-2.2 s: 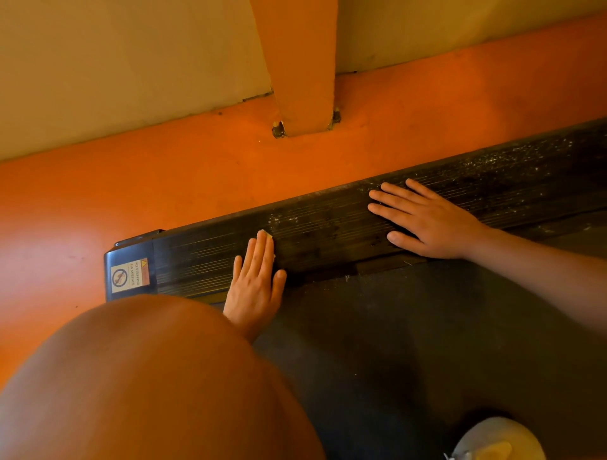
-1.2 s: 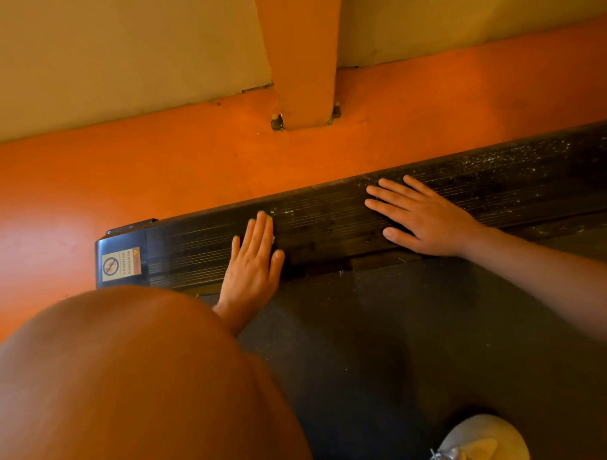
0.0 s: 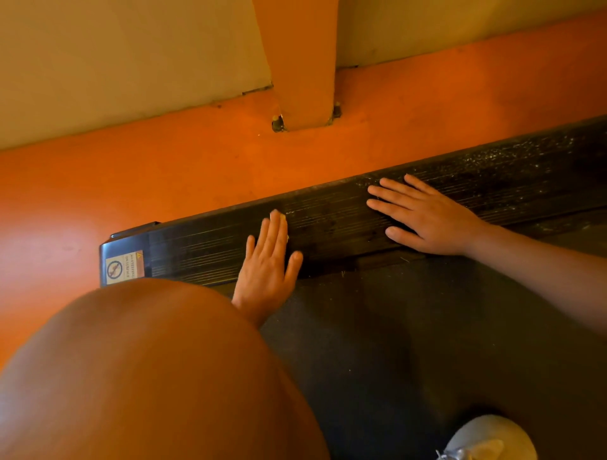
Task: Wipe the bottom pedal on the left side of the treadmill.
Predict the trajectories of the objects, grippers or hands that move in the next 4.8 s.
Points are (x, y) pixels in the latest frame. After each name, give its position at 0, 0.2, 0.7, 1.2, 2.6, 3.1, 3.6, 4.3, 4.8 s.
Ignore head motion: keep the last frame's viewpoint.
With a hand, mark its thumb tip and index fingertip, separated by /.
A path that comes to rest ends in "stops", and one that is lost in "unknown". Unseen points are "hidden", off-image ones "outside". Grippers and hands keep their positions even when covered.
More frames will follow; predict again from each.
small folded pale yellow wipe: (284, 223) (284, 228) (286, 227) (280, 206) (296, 199) (298, 198) (297, 193) (321, 229) (313, 241)
left hand: (298, 246)/(280, 212) (297, 260)/(280, 224) (296, 262)/(281, 223) (296, 237)/(276, 202) (312, 235)/(292, 197) (312, 231)/(293, 193) (315, 222)/(294, 186) (340, 271)/(321, 227) (330, 282)/(312, 237)

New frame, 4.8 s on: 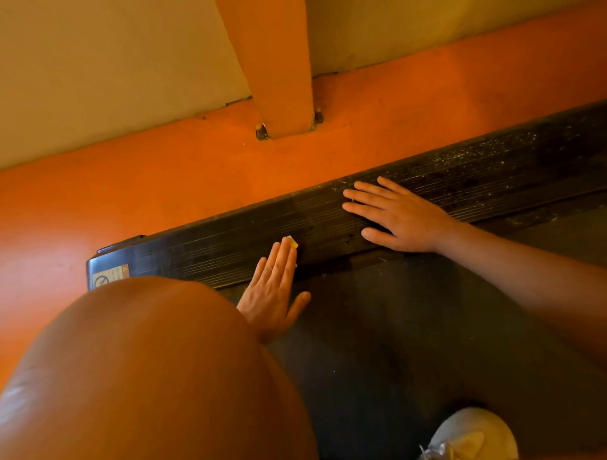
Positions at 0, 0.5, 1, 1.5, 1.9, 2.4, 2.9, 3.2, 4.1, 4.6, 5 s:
small folded pale yellow wipe: (292, 247) (295, 243) (293, 221) (298, 225) (300, 230) (309, 243) (300, 206) (308, 222) (307, 212) (315, 222) (313, 193)
left hand: (310, 286)/(291, 243) (311, 284)/(292, 241) (310, 264)/(291, 221) (315, 268)/(295, 227) (319, 271)/(298, 228) (325, 285)/(306, 242) (321, 250)/(300, 207) (328, 262)/(307, 217) (327, 251)/(305, 209) (336, 259)/(312, 216) (337, 233)/(311, 190)

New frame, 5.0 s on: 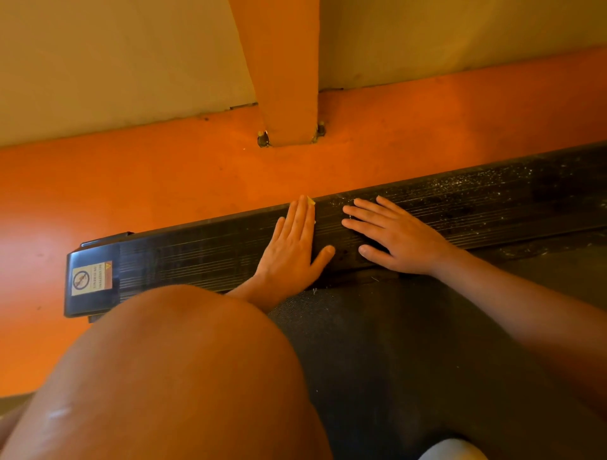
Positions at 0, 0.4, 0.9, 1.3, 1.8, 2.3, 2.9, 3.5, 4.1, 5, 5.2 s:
small folded pale yellow wipe: (311, 206) (315, 202) (316, 218) (317, 238) (320, 229) (323, 223) (298, 220) (318, 223) (302, 227) (324, 221) (323, 243)
left hand: (332, 247)/(309, 202) (334, 239)/(312, 199) (332, 263)/(314, 217) (333, 285)/(314, 236) (337, 278)/(318, 228) (334, 263)/(322, 216) (320, 262)/(313, 216) (326, 266)/(334, 227) (312, 259)/(304, 223) (326, 254)/(325, 218) (327, 276)/(324, 236)

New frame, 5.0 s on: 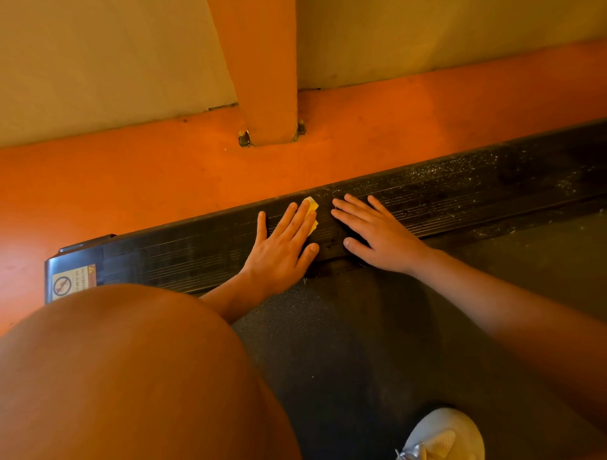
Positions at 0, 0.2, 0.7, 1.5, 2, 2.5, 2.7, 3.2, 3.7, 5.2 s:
small folded pale yellow wipe: (311, 212) (311, 233) (314, 210) (304, 236) (298, 226) (296, 212) (301, 237) (298, 235) (297, 222) (307, 232)
left hand: (315, 244)/(311, 210) (316, 264)/(312, 227) (319, 249)/(323, 215) (262, 244)/(253, 210) (260, 242)/(247, 209) (261, 242)/(249, 209) (261, 245)/(256, 213) stops
right hand: (342, 236)/(332, 206) (344, 237)/(333, 207) (343, 240)/(335, 208) (305, 263)/(297, 226) (292, 254)/(296, 215) (294, 238)/(296, 201) (295, 264)/(300, 225) (296, 262)/(296, 225) (293, 247)/(294, 212) (309, 252)/(308, 224)

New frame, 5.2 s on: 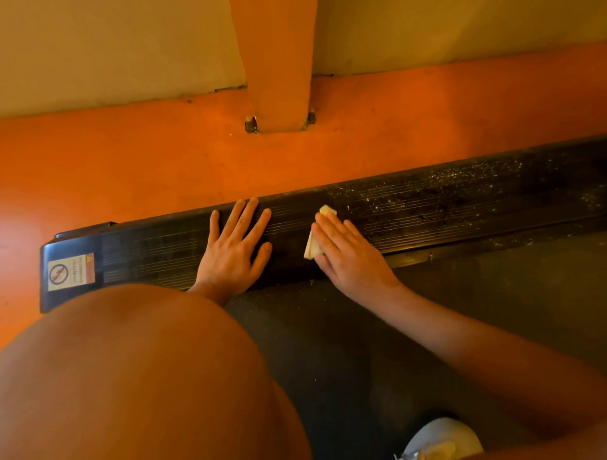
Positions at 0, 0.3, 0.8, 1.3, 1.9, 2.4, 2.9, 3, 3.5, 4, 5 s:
small folded pale yellow wipe: (317, 233) (320, 239) (322, 242) (319, 231) (333, 235) (328, 245) (332, 239) (330, 212) (328, 204) (329, 202) (349, 233)
right hand: (318, 254)/(318, 224) (319, 257)/(321, 223) (326, 264)/(324, 232) (323, 253)/(321, 221) (338, 254)/(334, 221) (321, 278)/(328, 232) (325, 273)/(333, 227) (323, 243)/(331, 201) (323, 232)/(330, 193) (322, 228)/(333, 190) (340, 257)/(350, 220)

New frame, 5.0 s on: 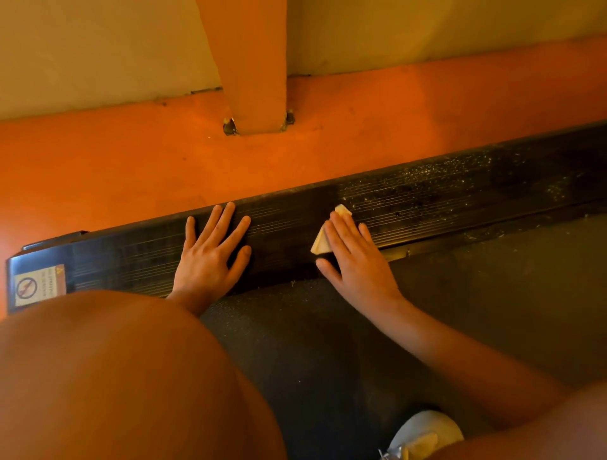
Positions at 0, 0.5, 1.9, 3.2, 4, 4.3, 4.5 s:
small folded pale yellow wipe: (327, 231) (325, 239) (324, 213) (333, 207) (332, 226) (337, 240) (331, 211)
right hand: (319, 256)/(328, 218) (313, 270)/(327, 226) (316, 241)/(326, 204) (320, 237)/(335, 196) (322, 256)/(335, 212) (322, 265)/(337, 222) (320, 240)/(332, 199)

